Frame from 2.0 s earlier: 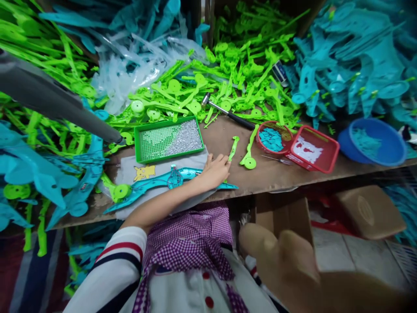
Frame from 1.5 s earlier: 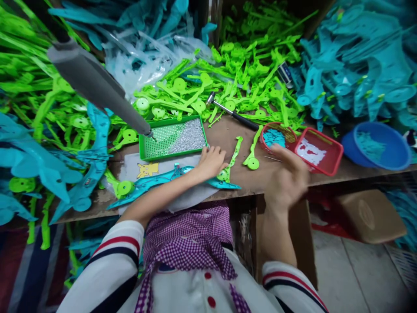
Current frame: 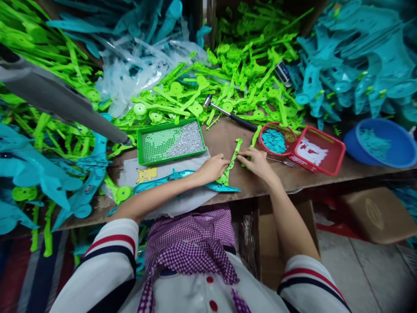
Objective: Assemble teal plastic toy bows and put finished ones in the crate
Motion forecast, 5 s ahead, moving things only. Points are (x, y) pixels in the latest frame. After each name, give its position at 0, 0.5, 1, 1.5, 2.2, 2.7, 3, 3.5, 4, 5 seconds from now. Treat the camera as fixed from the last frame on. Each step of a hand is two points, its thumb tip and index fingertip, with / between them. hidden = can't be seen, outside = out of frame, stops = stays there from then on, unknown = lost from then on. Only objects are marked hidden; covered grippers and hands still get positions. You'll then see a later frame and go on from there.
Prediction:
thin metal wire spring: (235, 157) (233, 160) (232, 163) (231, 166) (231, 166) (229, 168) (229, 167) (229, 167) (231, 167) (232, 162)
right hand: (239, 155)/(235, 155) (237, 152)/(239, 157) (239, 153)/(237, 156) (232, 165)/(231, 166) (233, 167)/(232, 168) (232, 166)/(232, 168) (231, 167)/(232, 164) (232, 168)/(232, 166) (235, 166)/(232, 164) (234, 162)/(233, 163)

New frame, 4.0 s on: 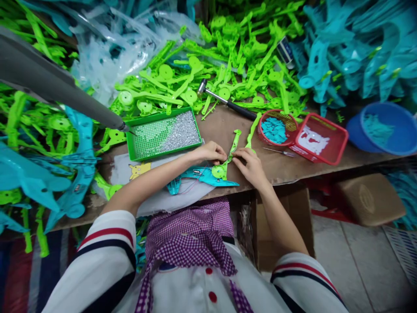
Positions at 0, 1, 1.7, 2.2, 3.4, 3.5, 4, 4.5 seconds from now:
teal plastic bow body: (173, 181) (170, 171) (171, 176) (170, 177) (165, 179) (166, 179) (168, 176) (169, 177)
left hand: (227, 160)/(227, 160) (222, 162)/(226, 162) (218, 171)/(222, 169) (215, 170)/(223, 165) (215, 171)/(222, 168) (214, 171)/(222, 168) (213, 169)/(224, 166) (212, 172)/(217, 170)

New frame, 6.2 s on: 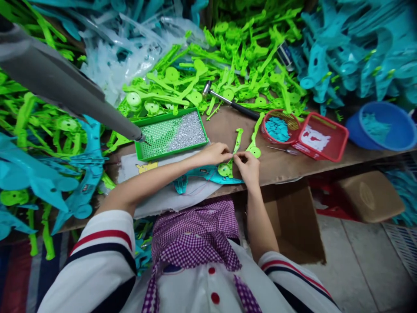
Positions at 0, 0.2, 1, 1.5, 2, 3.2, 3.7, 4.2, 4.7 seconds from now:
green plastic bow limb: (253, 139) (253, 139) (253, 139) (253, 139) (252, 138) (261, 134) stops
left hand: (230, 157)/(229, 157) (232, 155)/(232, 157) (233, 155)/(233, 157) (232, 157)/(233, 157) (231, 158)/(231, 159) (236, 161)/(233, 152) stops
right hand: (234, 156)/(233, 158) (233, 156)/(234, 156) (236, 155)/(235, 157) (237, 158)/(236, 162) (236, 158)/(235, 159) (245, 155)/(242, 153) (241, 157)/(237, 153) (244, 154)/(237, 148) (243, 157)/(236, 149)

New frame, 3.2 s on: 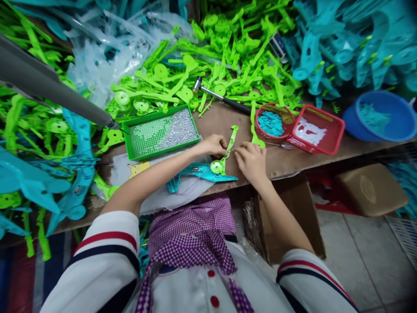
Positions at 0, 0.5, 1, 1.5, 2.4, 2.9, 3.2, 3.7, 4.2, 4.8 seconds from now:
thin metal wire spring: (226, 154) (227, 152) (227, 153) (227, 154) (225, 156) (226, 155) (222, 159) (221, 163) (218, 165) (217, 166)
left hand: (229, 158)/(226, 149) (228, 156)/(226, 147) (227, 156)/(227, 147) (225, 155)/(228, 149) (217, 161)/(222, 159) (217, 165)/(223, 164) (211, 171)/(219, 169) (203, 174)/(212, 171) (199, 173)/(208, 174) (197, 167)/(207, 174)
right hand: (238, 152)/(235, 150) (234, 154)/(230, 150) (237, 151)/(231, 145) (237, 154)/(229, 146) (234, 158)/(227, 148) (228, 154)/(226, 150) (226, 154)/(226, 149) stops

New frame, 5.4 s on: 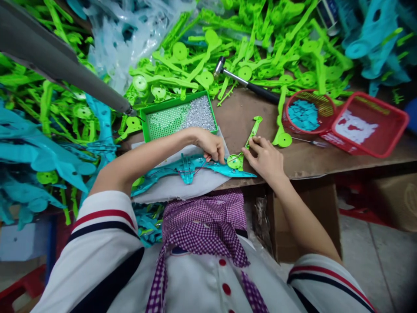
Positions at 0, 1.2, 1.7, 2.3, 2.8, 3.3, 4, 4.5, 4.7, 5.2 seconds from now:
green plastic bow limb: (248, 143) (246, 146) (246, 145) (247, 144) (251, 149) (247, 143) (248, 143) (247, 144) (238, 156) (243, 146)
left hand: (216, 164)/(223, 168) (215, 161)/(222, 166) (216, 161)/(224, 153) (215, 161)/(222, 152) (211, 154)/(210, 149) outside (233, 159)/(238, 156) (231, 158)/(241, 153) stops
right hand: (243, 149)/(246, 142) (225, 167)/(221, 163) (222, 167)/(219, 166) (221, 162)/(220, 166) (299, 113)/(288, 82) (241, 157)/(240, 154) (241, 154)/(241, 154) (274, 143)/(272, 140) (252, 92)/(245, 91) (241, 67)/(237, 64)

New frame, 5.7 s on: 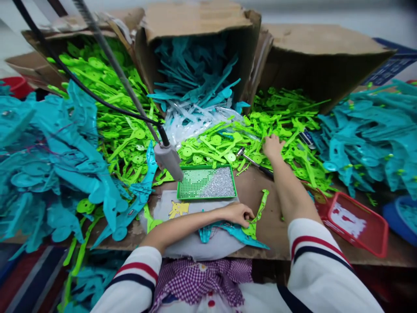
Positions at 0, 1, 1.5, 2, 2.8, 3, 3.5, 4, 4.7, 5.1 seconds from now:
green plastic bow limb: (259, 214) (253, 226) (256, 216) (256, 217) (258, 213) (258, 213) (258, 212) (258, 211) (256, 218) (256, 215)
translucent plastic limb cover: hidden (256, 202) (282, 216) (285, 223) (265, 211) (263, 213) (263, 212) (264, 212) (262, 219) (262, 219)
left hand: (246, 227)/(253, 219) (248, 228)/(251, 223) (248, 228)/(254, 220) (247, 227)/(254, 219) (247, 224)/(254, 219) (246, 225)/(254, 220) (246, 225)/(254, 220) (247, 226)/(254, 220) (248, 227)/(252, 217) (197, 242)/(202, 236)
right hand: (265, 143)/(263, 141) (281, 185)/(280, 185) (310, 206)/(302, 205) (278, 218)/(281, 212) (262, 212)/(265, 209) (261, 211)/(266, 204) (264, 203)/(264, 199) (266, 201)/(262, 197) (251, 184)/(248, 177) (232, 153)/(226, 151)

